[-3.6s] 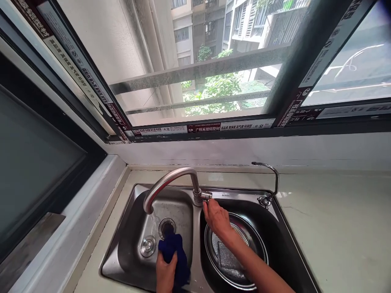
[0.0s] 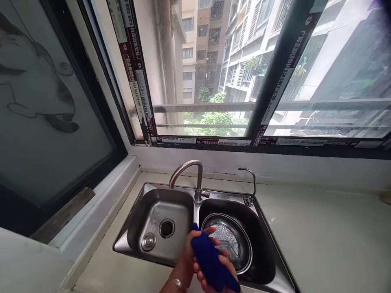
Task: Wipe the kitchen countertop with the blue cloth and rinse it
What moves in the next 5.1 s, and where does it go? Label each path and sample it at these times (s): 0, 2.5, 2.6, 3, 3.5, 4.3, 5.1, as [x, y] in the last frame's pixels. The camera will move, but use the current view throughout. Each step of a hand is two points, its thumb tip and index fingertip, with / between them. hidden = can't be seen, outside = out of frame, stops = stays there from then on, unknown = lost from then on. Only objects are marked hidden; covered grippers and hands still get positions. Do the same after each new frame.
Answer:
blue cloth: [211, 262] outside outside outside outside outside outside
right hand: [217, 257]/[198, 261] outside outside outside unknown

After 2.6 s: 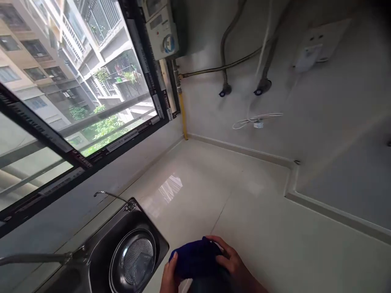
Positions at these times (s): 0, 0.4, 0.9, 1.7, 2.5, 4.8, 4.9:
blue cloth: [197, 260] [219, 226] [235, 206] [240, 228] [246, 223] [245, 162] [227, 161]
left hand: [174, 253]/[182, 253] [202, 219]/[201, 216] [206, 190]/[210, 190] [213, 212]/[210, 210] [255, 197]/[253, 199] [196, 187]/[192, 178] [196, 186]/[192, 178]
right hand: [215, 258]/[206, 240] [236, 225]/[232, 224] [294, 220]/[275, 215] [285, 240]/[285, 239] [299, 243]/[287, 237] [232, 161]/[238, 155] [215, 163]/[218, 156]

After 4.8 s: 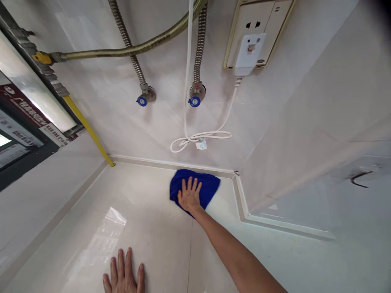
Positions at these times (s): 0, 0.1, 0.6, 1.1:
blue cloth: [194, 189] [174, 196] outside [244, 266]
left hand: [138, 268]/[128, 250] [137, 268]/[128, 251] [129, 276]/[122, 256] outside
right hand: [179, 192]/[185, 180] [160, 206]/[161, 191] outside [236, 288]/[231, 264]

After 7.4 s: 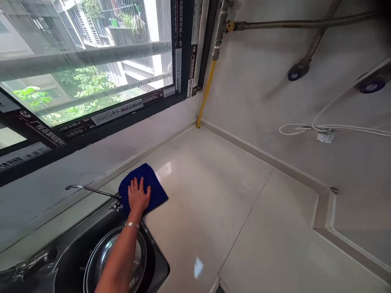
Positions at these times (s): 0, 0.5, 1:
blue cloth: [143, 190] [136, 183] [172, 184]
left hand: [149, 187]/[142, 178] [145, 177]/[137, 171] [184, 180]/[177, 170]

